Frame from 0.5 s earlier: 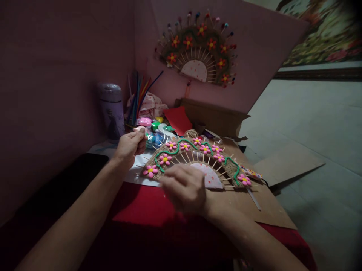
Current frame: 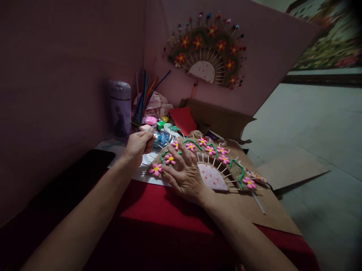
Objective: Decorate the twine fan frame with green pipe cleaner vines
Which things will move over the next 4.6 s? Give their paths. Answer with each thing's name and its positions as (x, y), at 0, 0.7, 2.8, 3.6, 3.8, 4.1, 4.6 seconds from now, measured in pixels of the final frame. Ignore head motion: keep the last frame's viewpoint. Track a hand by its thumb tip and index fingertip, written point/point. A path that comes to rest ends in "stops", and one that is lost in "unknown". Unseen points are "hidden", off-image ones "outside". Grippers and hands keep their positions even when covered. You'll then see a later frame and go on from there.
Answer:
twine fan with pink flowers and green vines: (204, 163) (204, 163) (204, 163) (205, 159) (205, 157) (206, 158) (215, 150)
left hand: (158, 129)/(154, 139) (162, 130)/(162, 138) (204, 150)/(202, 150) (203, 170)/(197, 168) (205, 177)/(200, 166) (209, 185)/(208, 162) (209, 173)/(220, 156)
right hand: (166, 175)/(162, 168) (184, 163)/(177, 156) (186, 250)/(188, 254) (238, 185)/(242, 185) (233, 183)/(236, 180) (224, 180)/(228, 175) (236, 177)/(234, 167)

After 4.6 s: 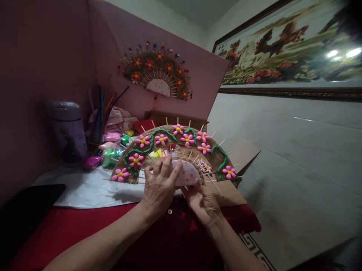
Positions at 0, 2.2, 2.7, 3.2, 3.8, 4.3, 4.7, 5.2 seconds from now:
twine fan with pink flowers and green vines: (176, 157) (184, 140) (184, 139) (186, 137) (188, 137) stops
right hand: (193, 176)/(192, 167) (188, 150)/(190, 148) (189, 151)/(187, 149) (189, 153)/(189, 146) unknown

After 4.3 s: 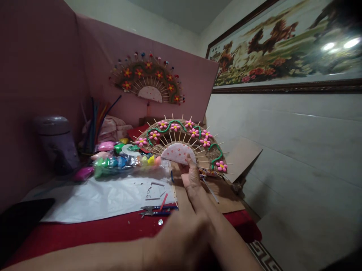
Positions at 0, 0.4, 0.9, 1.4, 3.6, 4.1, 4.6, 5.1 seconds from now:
left hand: (212, 228)/(206, 227) (159, 151)/(159, 148) (179, 175)/(181, 182) unknown

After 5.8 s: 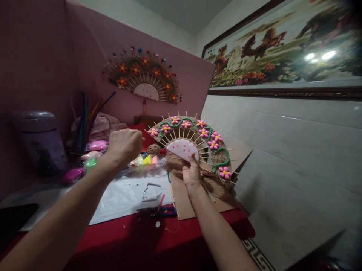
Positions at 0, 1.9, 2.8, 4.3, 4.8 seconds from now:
twine fan with pink flowers and green vines: (186, 139) (185, 139) (176, 142) (189, 140) (187, 141)
left hand: (144, 141)/(138, 145) (141, 145)/(140, 152) (184, 163)/(183, 159) unknown
right hand: (192, 153)/(192, 151) (195, 153)/(194, 150) (184, 154)/(178, 158) (191, 159)/(188, 147) (188, 159)/(185, 148)

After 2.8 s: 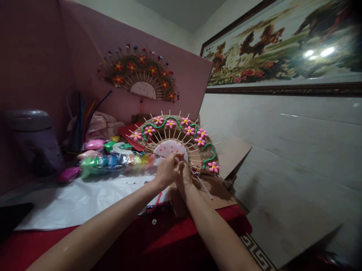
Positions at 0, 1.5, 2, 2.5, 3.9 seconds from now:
twine fan with pink flowers and green vines: (173, 140) (185, 138) (184, 139) (184, 138) (177, 140)
right hand: (181, 153)/(175, 157) (187, 157)/(185, 145) (184, 157)/(182, 146) (183, 156)/(179, 147) (179, 159)/(173, 149)

